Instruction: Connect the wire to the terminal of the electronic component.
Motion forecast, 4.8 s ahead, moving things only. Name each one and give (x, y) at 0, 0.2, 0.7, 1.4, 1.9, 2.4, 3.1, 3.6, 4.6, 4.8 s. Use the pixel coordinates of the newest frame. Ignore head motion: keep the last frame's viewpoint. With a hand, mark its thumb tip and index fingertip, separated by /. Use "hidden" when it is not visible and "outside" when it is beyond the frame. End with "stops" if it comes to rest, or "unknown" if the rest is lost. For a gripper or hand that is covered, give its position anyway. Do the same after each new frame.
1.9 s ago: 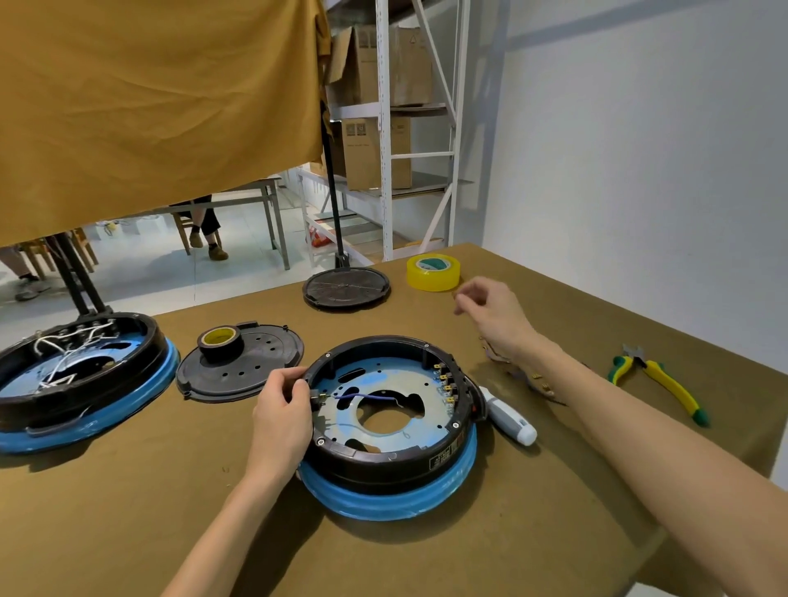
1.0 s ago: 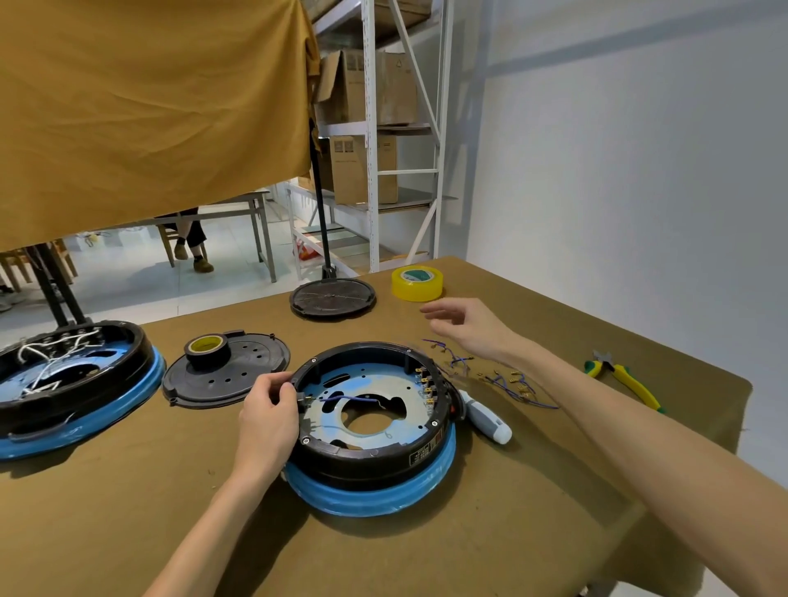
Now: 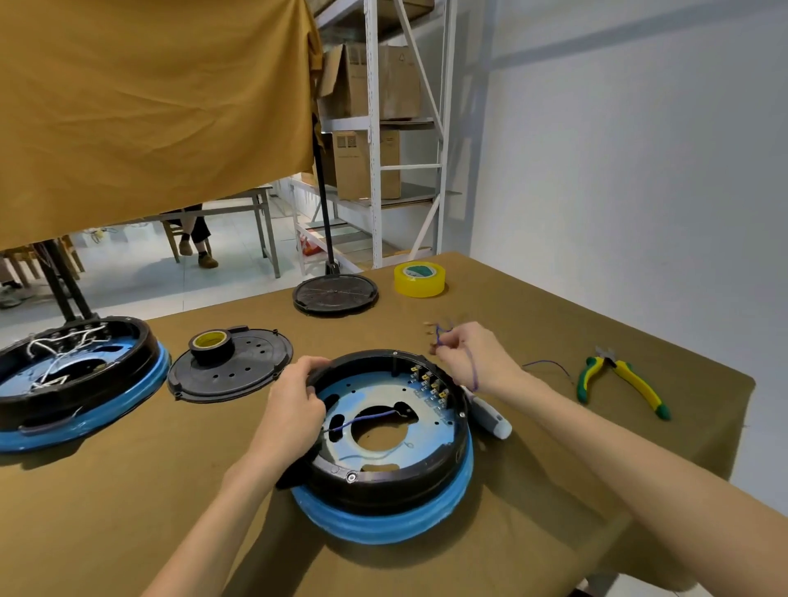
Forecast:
round black and blue appliance base: (383, 439) (380, 429) (386, 431) (383, 424) (385, 435) stops
long blue wire with brass terminals: (453, 345) (425, 347) (436, 320) (395, 319) (382, 323) (391, 328) (385, 331) (387, 325) stops
left hand: (305, 390)/(330, 360) (312, 405)/(307, 362) (387, 425)/(399, 417) (331, 390)/(313, 355) (289, 370)/(299, 391) (356, 345)/(367, 346) (350, 338)/(351, 348) (349, 329)/(360, 335) (357, 336)/(367, 339) (372, 344)/(379, 350)
right hand: (442, 349)/(440, 368) (436, 344)/(442, 370) (444, 337)/(441, 365) (428, 322)/(426, 352) (389, 323)/(382, 338) (406, 331)/(386, 339) (402, 339)/(391, 336) (407, 336)/(396, 334) (419, 333)/(411, 335) (410, 337)/(406, 338)

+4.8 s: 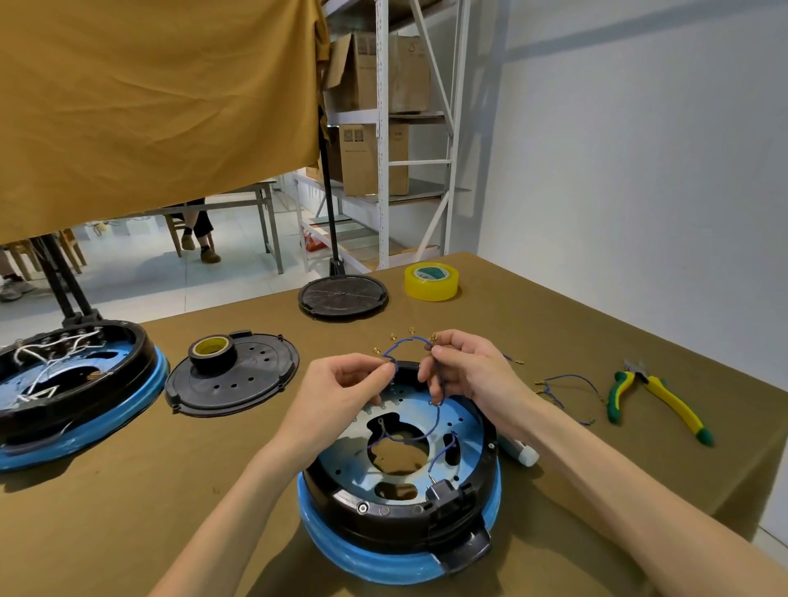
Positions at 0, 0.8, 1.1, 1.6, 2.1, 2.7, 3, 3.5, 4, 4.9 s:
long blue wire with brass terminals: (412, 338) (406, 345) (404, 358) (396, 361) (397, 366) (405, 365) (411, 364) (410, 363) (414, 370) (414, 361)
right hand: (430, 352)/(426, 354) (409, 341)/(392, 344) (404, 351)/(389, 354) (399, 359)/(387, 359) (403, 365)/(400, 363) (413, 360)/(404, 364) (421, 356)/(408, 359) (423, 362)/(405, 358) (430, 348)/(403, 357) (441, 359)/(421, 349)

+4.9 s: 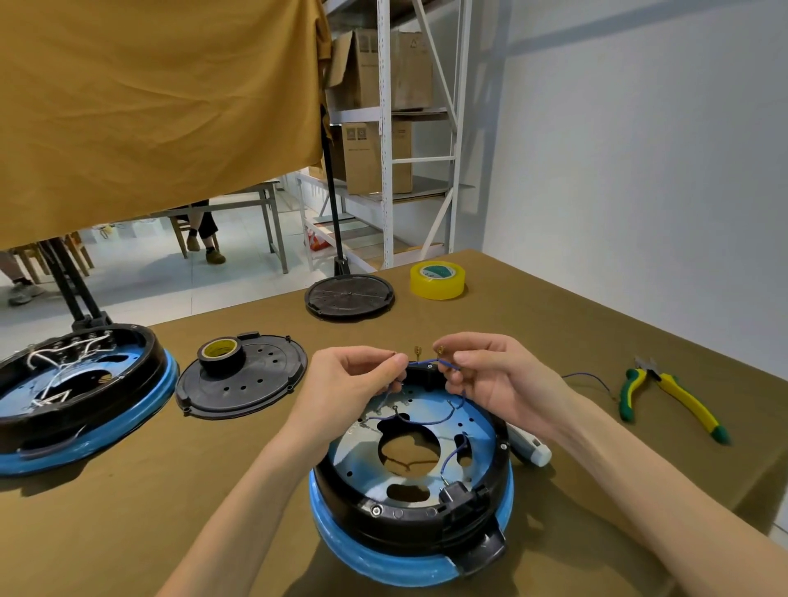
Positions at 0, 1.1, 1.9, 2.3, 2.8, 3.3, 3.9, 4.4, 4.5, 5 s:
long blue wire with brass terminals: (425, 362) (430, 333) (396, 341) (396, 336) (403, 354) (406, 356) (404, 361) (400, 363) (401, 365) (379, 402)
left hand: (401, 356)/(406, 360) (381, 325)/(389, 327) (375, 327)/(379, 327) (370, 330)/(378, 329) (381, 340)/(382, 364) (382, 356)/(390, 359) (385, 351)/(398, 368) (381, 349)/(396, 359) (383, 353)/(397, 364) (352, 387)/(349, 371)
right hand: (451, 361)/(432, 350) (428, 334)/(418, 306) (426, 341)/(433, 309) (416, 345)/(405, 356) (416, 340)/(411, 355) (419, 341)/(423, 357) (411, 352)/(409, 370) (412, 365)/(416, 375) (414, 355)/(414, 367) (392, 398)/(394, 412)

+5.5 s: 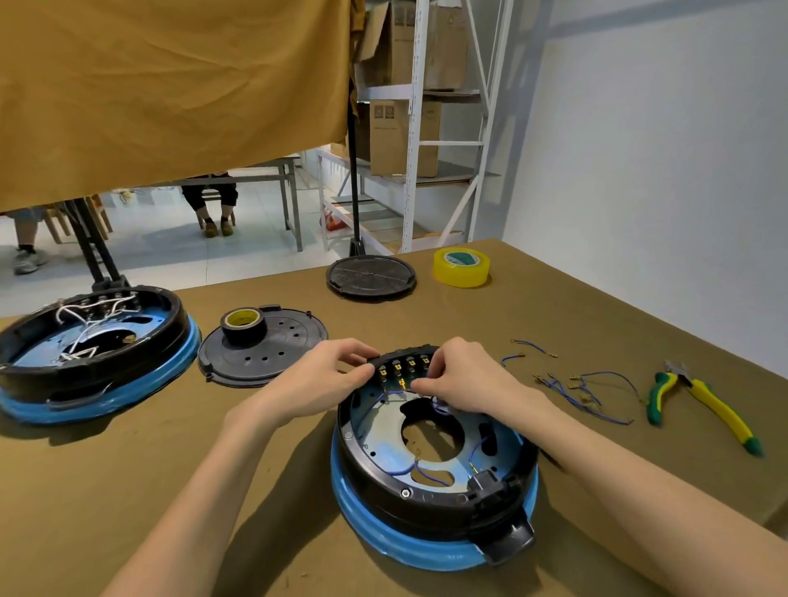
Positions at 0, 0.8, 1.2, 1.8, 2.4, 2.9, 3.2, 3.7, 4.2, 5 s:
round black and blue appliance base: (435, 453) (451, 443) stops
long blue wire with brass terminals: (401, 394) (388, 432) (406, 443) (409, 447) (408, 456) (404, 454) (403, 453) (401, 454) (403, 455) (399, 438)
left hand: (376, 361)/(383, 350) (377, 387)/(360, 397) (359, 400)/(363, 388) (358, 399)/(363, 389) (357, 397)/(360, 394) (344, 406)/(348, 397) (346, 408)/(349, 402) (352, 404)/(360, 422) (351, 404)/(359, 423) (350, 406)/(359, 414)
right hand: (410, 380)/(432, 390) (380, 432)/(393, 429) (405, 439)/(403, 424) (397, 428)/(391, 434) (390, 431)/(390, 438) (386, 431)/(388, 437) (385, 426)/(385, 437) (386, 433)/(384, 436) (385, 436)/(385, 435) (392, 419)/(399, 426)

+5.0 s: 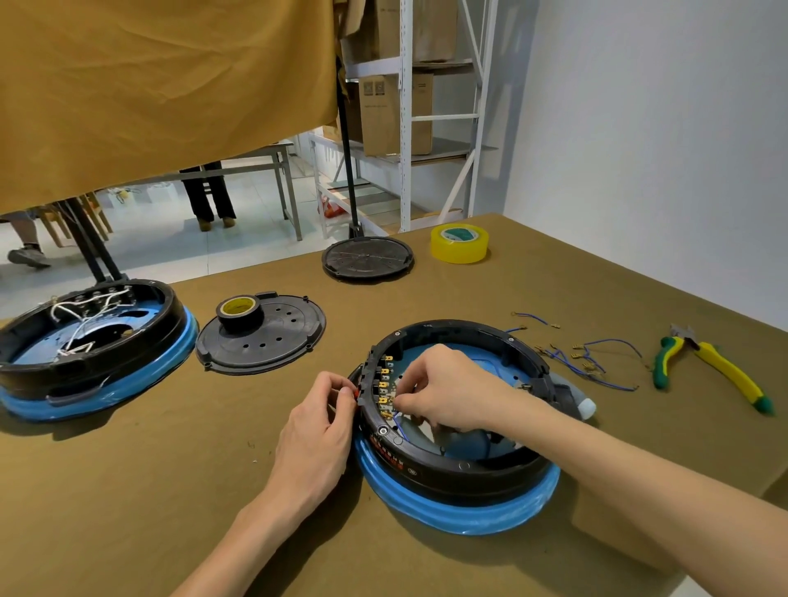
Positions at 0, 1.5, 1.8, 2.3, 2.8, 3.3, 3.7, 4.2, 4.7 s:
left hand: (347, 386)/(357, 395) (348, 387)/(358, 395) (354, 386)/(361, 394) (352, 386)/(361, 394) (351, 385)/(361, 391) (352, 387)/(366, 387) (352, 391)/(362, 385) (349, 392)/(365, 393) (351, 400)/(364, 380)
right hand: (391, 397)/(398, 404) (412, 368)/(416, 358) (396, 396)/(402, 402) (403, 392)/(403, 394) (401, 399)/(395, 406) (394, 394)/(390, 400) stops

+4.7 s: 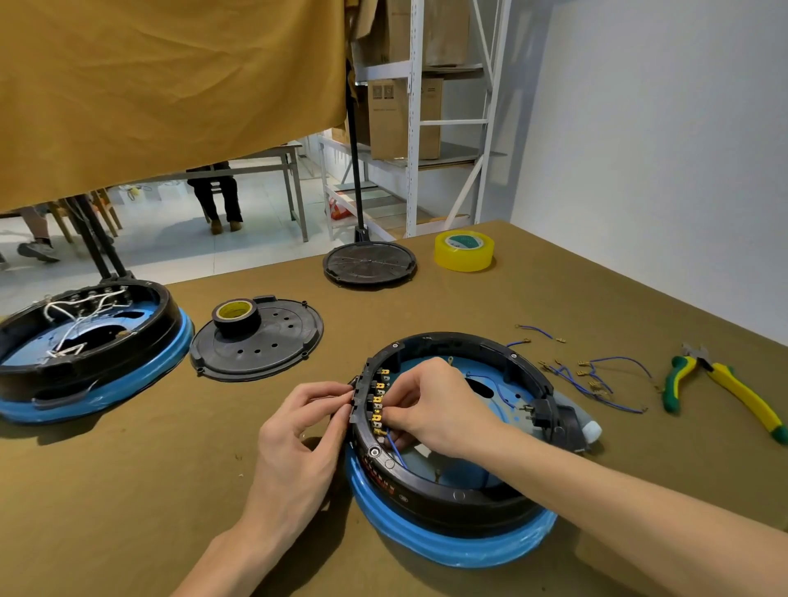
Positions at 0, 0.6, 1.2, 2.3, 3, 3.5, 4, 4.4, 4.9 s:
left hand: (343, 414)/(357, 394) (345, 413)/(360, 396) (343, 404)/(354, 391) (344, 404)/(358, 373) (343, 404)/(357, 375) (342, 402)/(358, 374) (345, 404)/(358, 384) stops
right hand: (382, 409)/(380, 417) (384, 409)/(381, 421) (392, 403)/(388, 400) (397, 389)/(392, 397) (390, 388)/(386, 401) stops

